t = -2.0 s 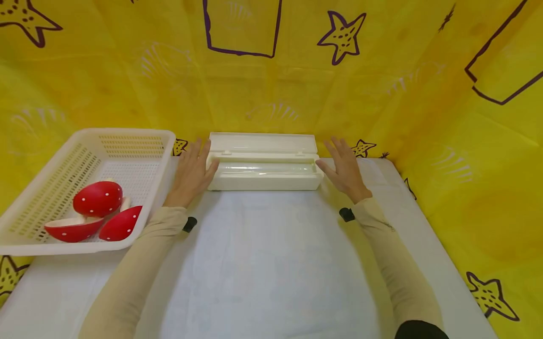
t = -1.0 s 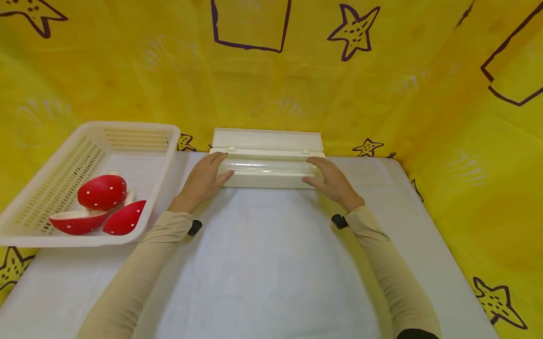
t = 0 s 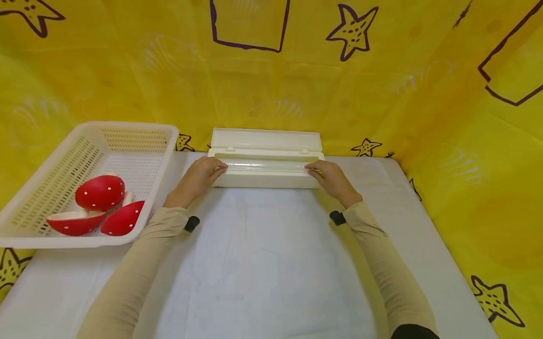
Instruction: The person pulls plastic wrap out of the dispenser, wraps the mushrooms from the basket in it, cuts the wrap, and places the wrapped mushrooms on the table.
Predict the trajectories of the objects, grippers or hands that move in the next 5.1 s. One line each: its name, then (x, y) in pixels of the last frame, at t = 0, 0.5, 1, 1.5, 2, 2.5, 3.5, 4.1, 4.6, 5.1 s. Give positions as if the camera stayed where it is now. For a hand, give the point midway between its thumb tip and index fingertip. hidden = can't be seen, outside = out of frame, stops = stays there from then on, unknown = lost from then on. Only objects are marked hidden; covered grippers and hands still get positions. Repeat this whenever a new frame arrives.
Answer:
left hand: (221, 169) (221, 166) (221, 163) (220, 160) (220, 157) (220, 153) (219, 144) stops
right hand: (305, 170) (307, 168) (308, 166) (308, 163) (310, 160) (311, 157) (316, 147) stops

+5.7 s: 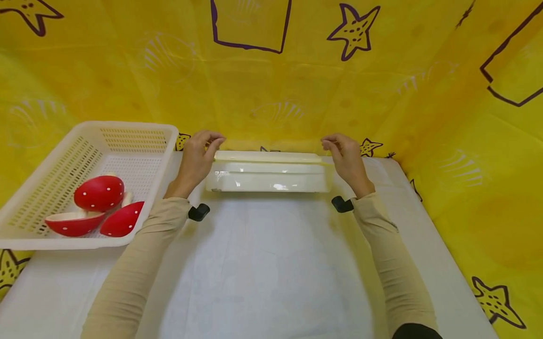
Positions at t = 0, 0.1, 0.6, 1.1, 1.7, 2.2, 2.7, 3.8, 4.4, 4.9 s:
clear plastic wrap: (271, 157) (271, 156) (272, 154) (272, 152) (273, 148) (274, 146) (274, 145) (275, 141) (275, 138) (278, 150)
left hand: (219, 138) (218, 137) (217, 130) (215, 125) (214, 119) (213, 115) (214, 113) (213, 102) (212, 99) (210, 119)
right hand: (322, 140) (322, 139) (327, 133) (331, 128) (336, 122) (340, 119) (342, 117) (344, 105) (346, 103) (353, 123)

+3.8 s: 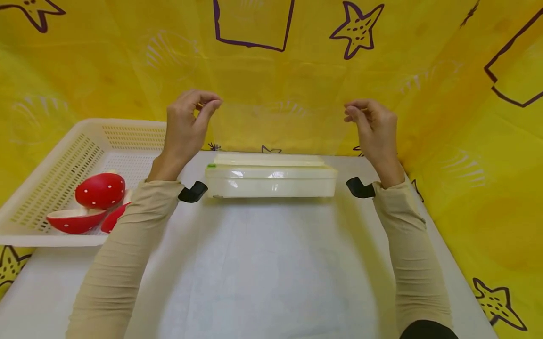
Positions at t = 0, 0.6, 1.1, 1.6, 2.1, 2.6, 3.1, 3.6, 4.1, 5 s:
clear plastic wrap: (277, 139) (277, 137) (279, 149) (279, 168) (280, 190) (280, 209) (276, 226) (275, 237) (273, 240) (271, 243)
left hand: (215, 100) (214, 97) (212, 117) (208, 148) (205, 189) (204, 227) (203, 263) (208, 292) (213, 296) (212, 294)
right hand: (346, 105) (349, 102) (355, 122) (358, 151) (362, 185) (359, 214) (351, 241) (343, 261) (335, 267) (328, 276)

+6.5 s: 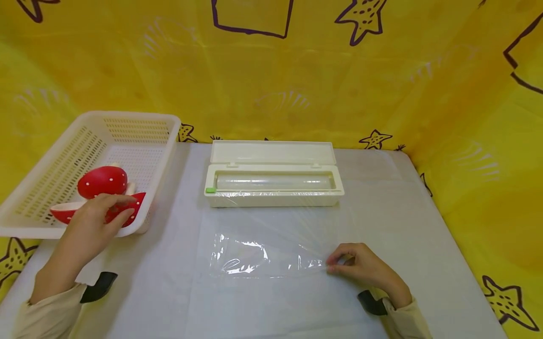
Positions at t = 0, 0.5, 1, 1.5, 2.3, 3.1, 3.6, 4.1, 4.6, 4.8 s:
red spotted toy mushroom: (127, 209) (126, 208) (126, 208) (121, 196) (133, 194) (211, 223) (247, 234) (276, 235) (281, 233) (281, 233)
left hand: (127, 212) (118, 210) (117, 208) (104, 193) (119, 195) (202, 223) (244, 233) (276, 235) (286, 236) (288, 237)

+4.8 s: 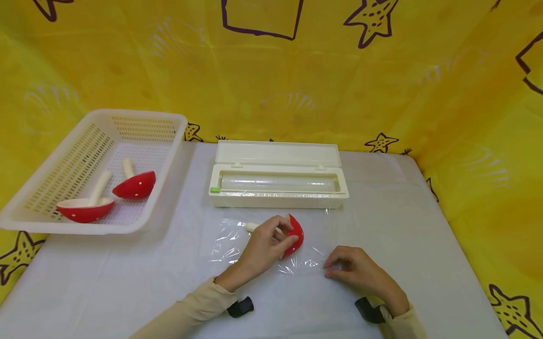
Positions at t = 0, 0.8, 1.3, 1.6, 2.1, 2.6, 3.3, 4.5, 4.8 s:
clear plastic wrap: (274, 240) (274, 238) (274, 239) (275, 238) (275, 237) (275, 231) (276, 221) stops
red spotted toy mushroom: (285, 234) (288, 234) (287, 235) (287, 235) (287, 235) (287, 231) (290, 219) (288, 224) (287, 226)
left hand: (292, 239) (290, 247) (256, 256) (239, 261) (221, 266) (226, 250) (229, 220) (255, 230) (254, 232)
right hand: (324, 275) (323, 275) (324, 273) (326, 272) (327, 269) (332, 258) (333, 226) (301, 224) (294, 232)

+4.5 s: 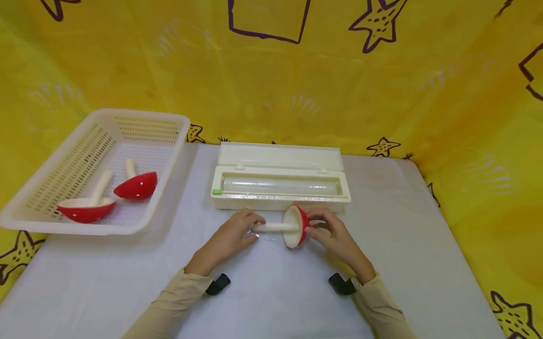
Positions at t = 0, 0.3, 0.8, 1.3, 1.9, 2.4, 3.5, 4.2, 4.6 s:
clear plastic wrap: (277, 222) (277, 223) (277, 222) (280, 213) (282, 201) (281, 187) (283, 175) (284, 167) (283, 164)
red spotted toy mushroom: (289, 227) (288, 229) (290, 228) (301, 220) (301, 200) (302, 178) (304, 162) (306, 149) (305, 145)
left hand: (257, 232) (256, 234) (257, 230) (265, 231) (264, 207) (264, 183) (267, 170) (269, 157) (269, 153)
right hand: (303, 227) (296, 235) (296, 233) (302, 223) (302, 202) (300, 182) (301, 163) (304, 149) (303, 145)

